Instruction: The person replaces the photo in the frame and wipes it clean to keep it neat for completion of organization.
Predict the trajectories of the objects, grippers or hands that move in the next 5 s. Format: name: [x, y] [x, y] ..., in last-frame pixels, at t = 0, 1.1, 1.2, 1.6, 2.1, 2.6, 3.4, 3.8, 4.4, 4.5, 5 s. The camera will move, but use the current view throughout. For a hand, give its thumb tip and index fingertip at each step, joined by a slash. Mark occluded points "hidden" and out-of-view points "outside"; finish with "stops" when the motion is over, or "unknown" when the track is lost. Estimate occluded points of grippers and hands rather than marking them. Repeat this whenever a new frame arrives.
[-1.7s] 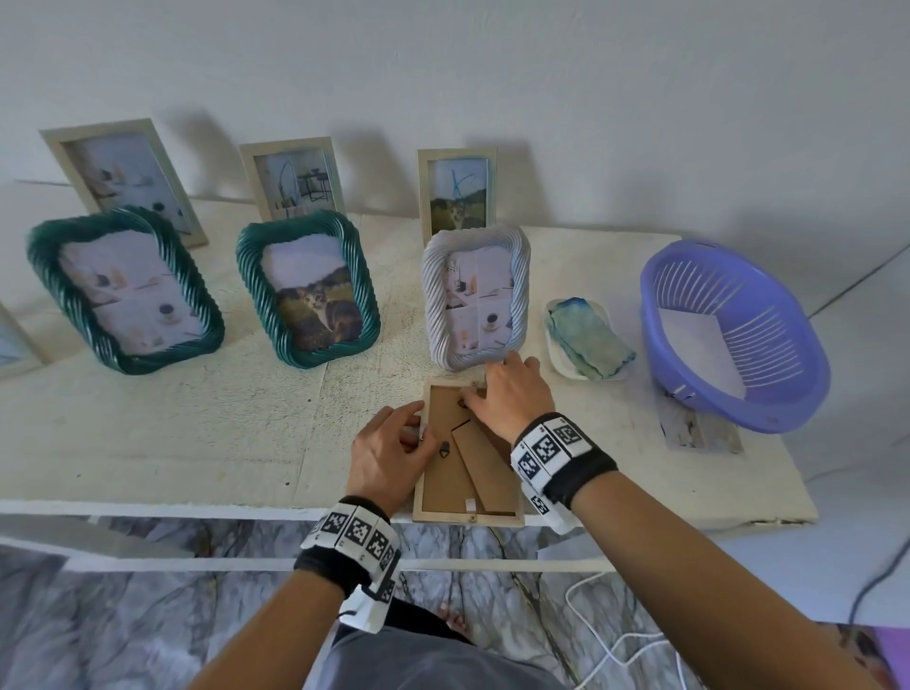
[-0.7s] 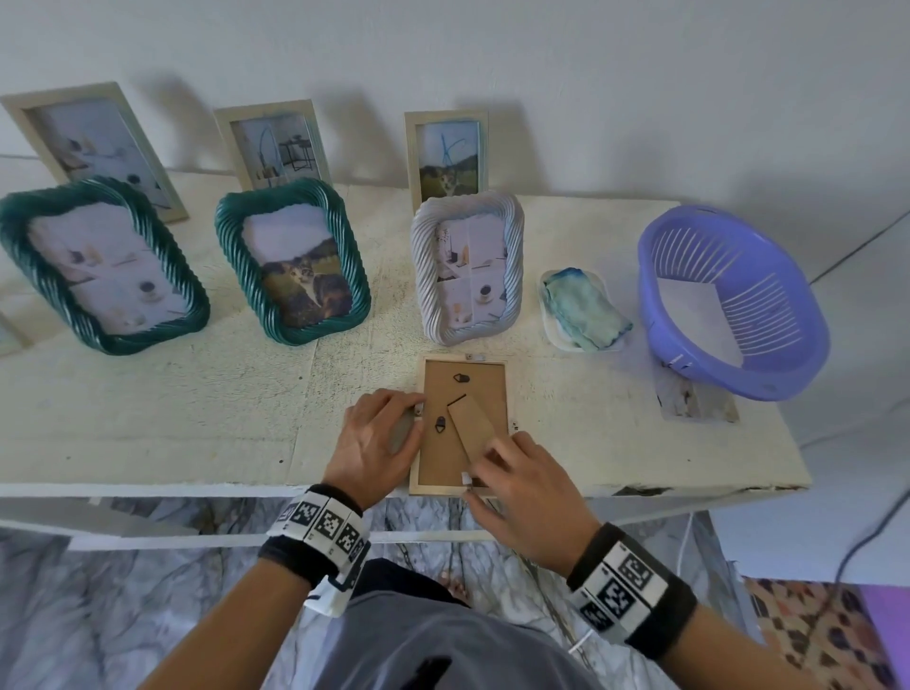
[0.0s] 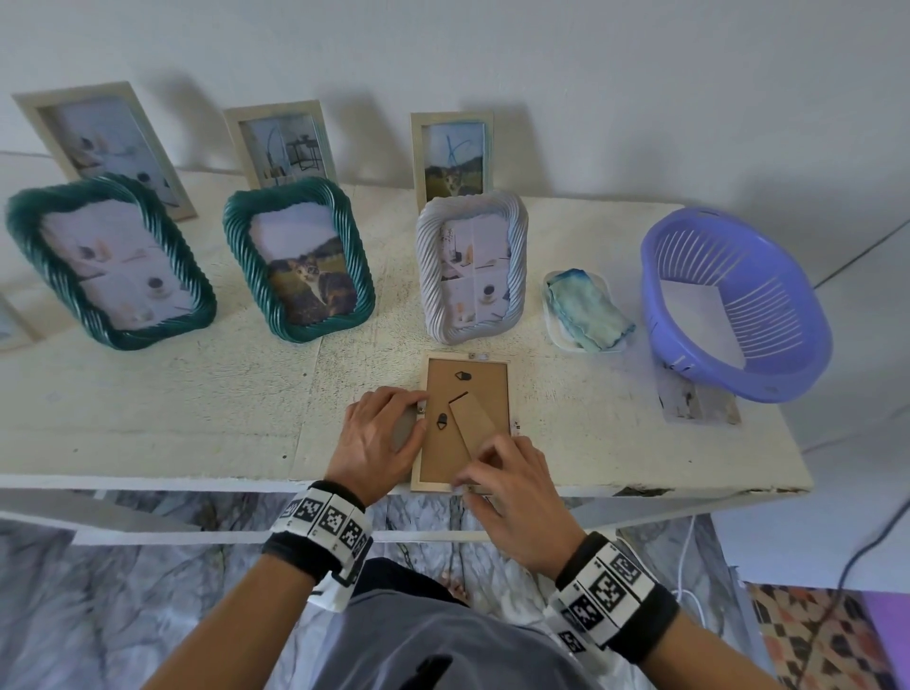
brown frame backing board with stand: [466, 421] [557, 418] stops
cat photo print: hidden [466, 425] [466, 425] [466, 425] [456, 421] [455, 420] [497, 399] [547, 384] [632, 434] [653, 440] [721, 460]
left hand: [423, 421]/[423, 399] [414, 420]/[416, 399] [414, 420]/[416, 399] [415, 419]/[416, 397] [414, 421]/[416, 396] [413, 417]/[412, 389] [415, 418]/[413, 392] [414, 420]/[413, 393] [477, 361]/[470, 338] [558, 352]/[553, 331] [690, 379]/[688, 337]
right hand: [467, 493]/[458, 490] [558, 429]/[583, 414] [561, 436]/[585, 419] [542, 439]/[565, 400] [425, 478]/[459, 372] [420, 475]/[469, 360] [476, 417]/[498, 342] [554, 404]/[559, 409] [659, 447]/[651, 424] [677, 452]/[670, 429] [748, 460]/[731, 433]

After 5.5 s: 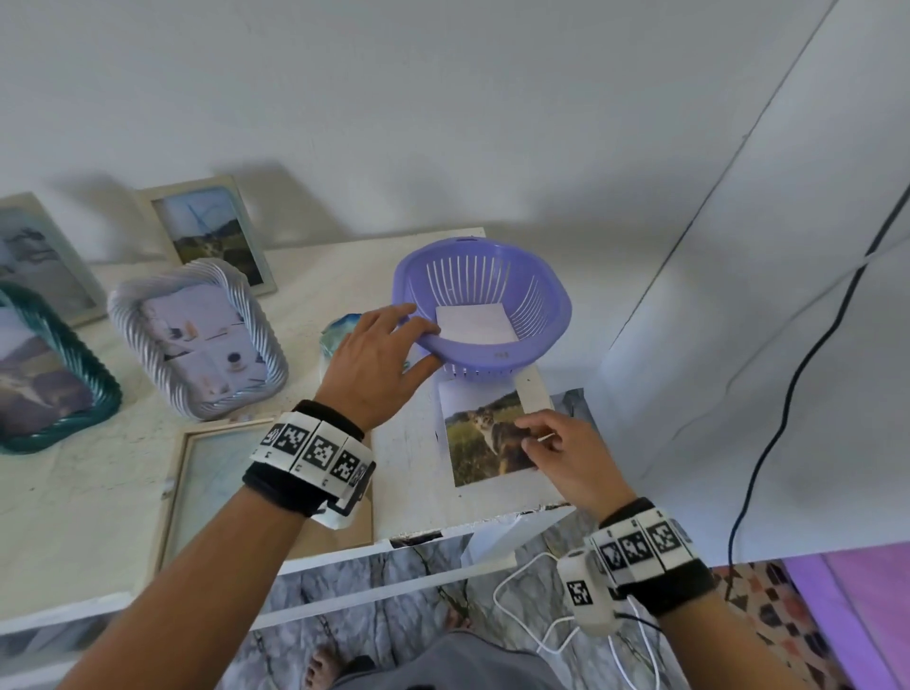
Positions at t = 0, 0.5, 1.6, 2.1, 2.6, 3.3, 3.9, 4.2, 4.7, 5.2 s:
brown frame backing board with stand: [338, 524] [338, 524] [338, 524] [338, 524] [338, 524] [338, 524] [338, 524] [338, 524] [338, 524] [297, 491]
cat photo print: [486, 428] [474, 408] [474, 428] stops
still-life collage photo print: [475, 324] [475, 324] [475, 324] [477, 353] [447, 275] [210, 423] [236, 485] [221, 491] stops
purple plastic basket: [481, 304] [482, 303] [481, 334] stops
left hand: [441, 356]/[429, 334] [439, 348]/[429, 323] [435, 413]/[429, 381] [435, 408]/[431, 382] [386, 357]/[386, 331] [170, 429]/[174, 423] [144, 517]/[169, 474] stops
right hand: [528, 440]/[513, 423] [505, 408]/[499, 399] [470, 274]/[468, 254] [459, 343]/[451, 311] [447, 226]/[422, 220] [264, 424]/[259, 390] [270, 483]/[268, 450] [252, 485]/[263, 466] [238, 487]/[254, 471] [306, 494]/[330, 460]

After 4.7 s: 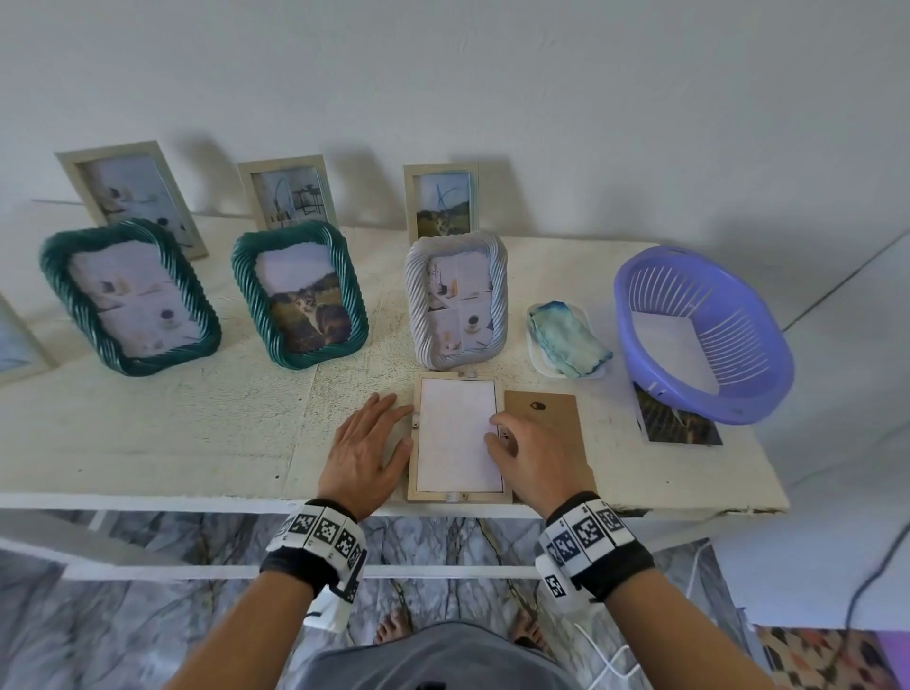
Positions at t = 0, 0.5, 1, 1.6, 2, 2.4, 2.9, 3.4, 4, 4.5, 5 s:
brown frame backing board with stand: [547, 432] [544, 445] [526, 429] [465, 433] stops
right hand: [488, 431]/[490, 421] [533, 451]/[548, 427] [519, 437]/[545, 426] [453, 432]/[482, 414] [469, 431]/[479, 422] [503, 442]/[501, 436] [492, 433]/[509, 431] [493, 429]/[511, 431] [490, 422]/[508, 424] [493, 399]/[475, 363] [498, 414]/[467, 379]

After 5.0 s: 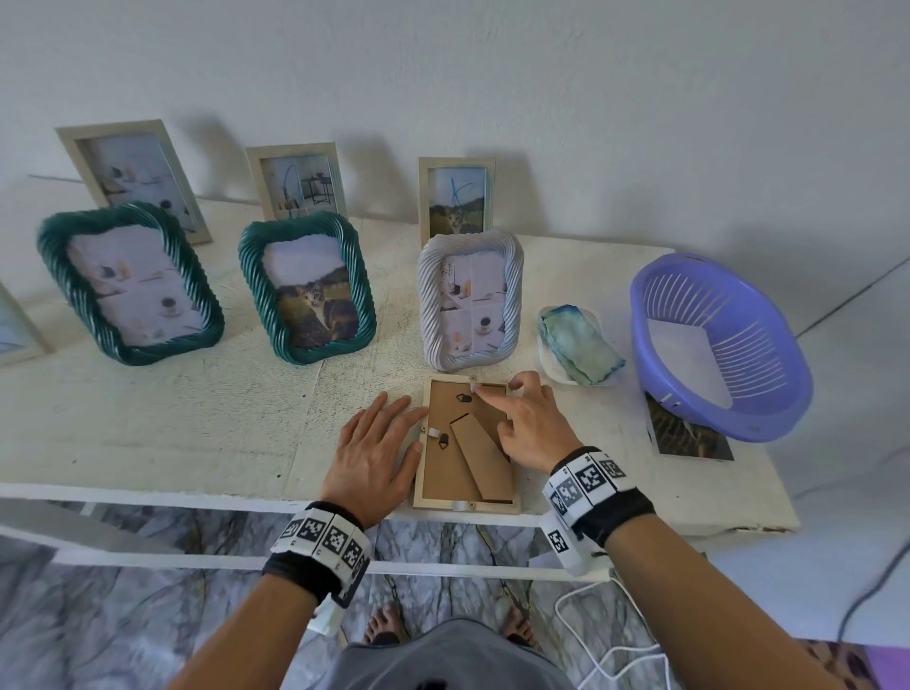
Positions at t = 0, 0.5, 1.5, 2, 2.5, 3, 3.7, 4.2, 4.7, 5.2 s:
light wooden picture frame: [468, 442] [467, 443] [466, 444] [528, 427] [562, 436] [482, 412] [471, 408] [478, 411] [481, 416] [470, 402]
still-life collage photo print: hidden hidden hidden hidden [563, 435] [482, 412] [471, 407] [471, 414] [474, 420] [462, 405]
blue-green wiping cloth: [580, 344] [580, 344] [580, 344] [580, 344] [580, 344] [572, 330] [556, 329] [488, 375] [484, 379] [486, 386]
left hand: [415, 446]/[421, 413] [417, 446]/[423, 413] [433, 430]/[439, 400] [480, 374]/[502, 366] [511, 403]/[504, 377] [429, 386]/[428, 351] [412, 381]/[408, 342] [431, 380]/[424, 339] [436, 379]/[428, 338] [422, 372]/[416, 329]
right hand: [507, 420]/[476, 382] [454, 496]/[484, 398] [482, 450]/[490, 405] [541, 407]/[534, 382] [612, 432]/[592, 413] [566, 349]/[565, 335] [573, 332]/[565, 312] [494, 380]/[487, 356] [494, 387]/[487, 372] [489, 398]/[483, 385]

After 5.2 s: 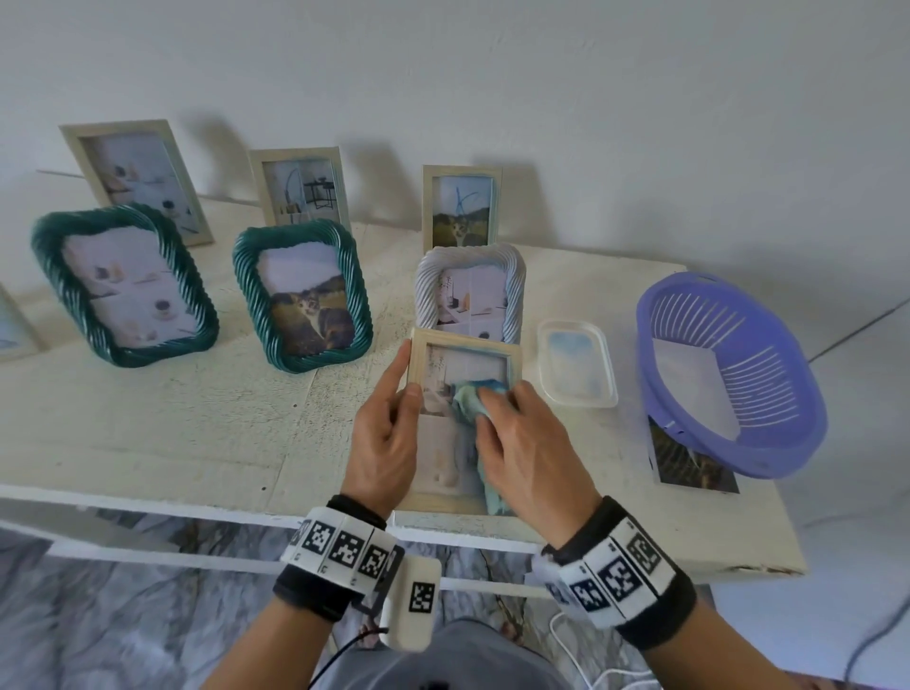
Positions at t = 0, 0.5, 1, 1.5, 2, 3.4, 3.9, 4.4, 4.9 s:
light wooden picture frame: [461, 423] [456, 418] [453, 426] [469, 430] [463, 441] [464, 437] [470, 443] [462, 444] [436, 435]
still-life collage photo print: [452, 425] [449, 421] [444, 426] [460, 435] [457, 453] [460, 441] [466, 444] [462, 431] [436, 433]
blue-green wiping cloth: [479, 405] [475, 412] [467, 432] [461, 387] [448, 419] [488, 416] [489, 412] [449, 489] [560, 387]
left hand: [412, 389]/[408, 344] [402, 389]/[396, 342] [401, 397]/[393, 348] [419, 400]/[411, 353] [407, 403]/[399, 359] [411, 389]/[412, 350] [413, 400]/[411, 360] [407, 402]/[411, 365] [382, 401]/[381, 361]
right hand: [479, 421]/[475, 406] [482, 416]/[475, 408] [473, 434]/[462, 422] [473, 398]/[466, 384] [457, 432]/[445, 421] [500, 431]/[488, 419] [499, 426]/[492, 409] [462, 495]/[443, 487] [579, 349]/[554, 346]

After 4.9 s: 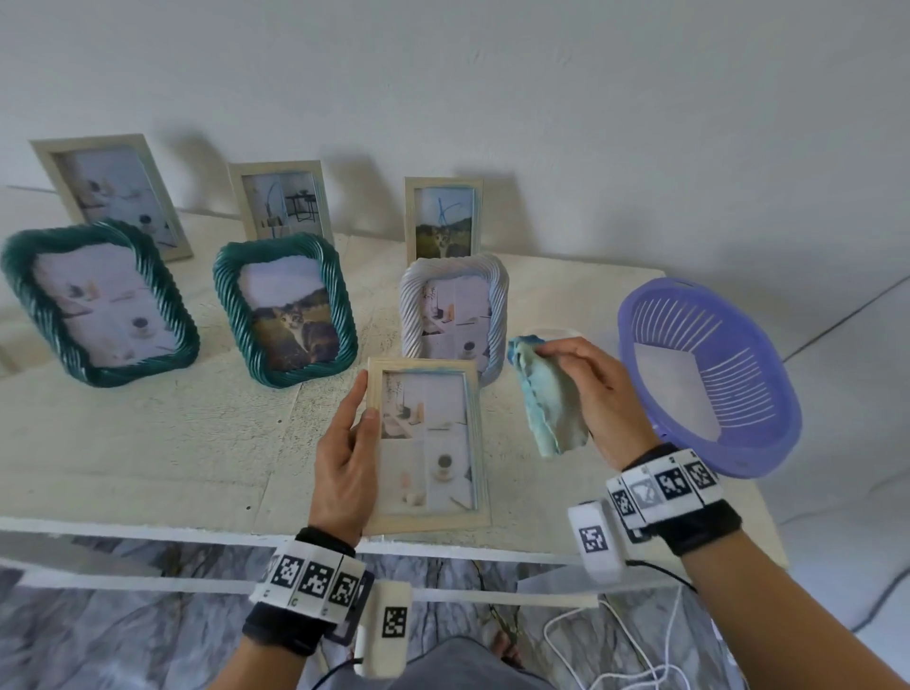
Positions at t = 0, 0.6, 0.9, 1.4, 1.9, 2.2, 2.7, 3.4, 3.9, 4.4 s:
light wooden picture frame: [425, 445] [426, 447] [421, 446] [422, 437] [417, 420] [361, 423] [364, 425] [391, 427] [39, 257] outside
still-life collage photo print: [425, 444] [428, 446] [423, 445] [422, 436] [417, 420] [393, 426] [351, 436] [391, 427] [39, 257] outside
blue-green wiping cloth: [547, 394] [552, 373] [554, 368] [554, 365] [563, 375] [563, 375] [563, 375] [563, 375] [563, 375] hidden
left hand: [371, 413]/[368, 373] [375, 416]/[372, 374] [369, 409]/[368, 368] [365, 406]/[364, 365] [406, 393]/[375, 362] [365, 377]/[415, 400] [371, 389]/[364, 359] [289, 334]/[375, 395] outside/[23, 222] outside
right hand: [564, 356]/[540, 353] [572, 367]/[571, 331] [579, 376]/[568, 355] [558, 376]/[559, 350] [477, 386]/[440, 385] [374, 441]/[377, 395] [403, 420]/[395, 417] [438, 357]/[401, 376] [123, 183]/[108, 192] outside

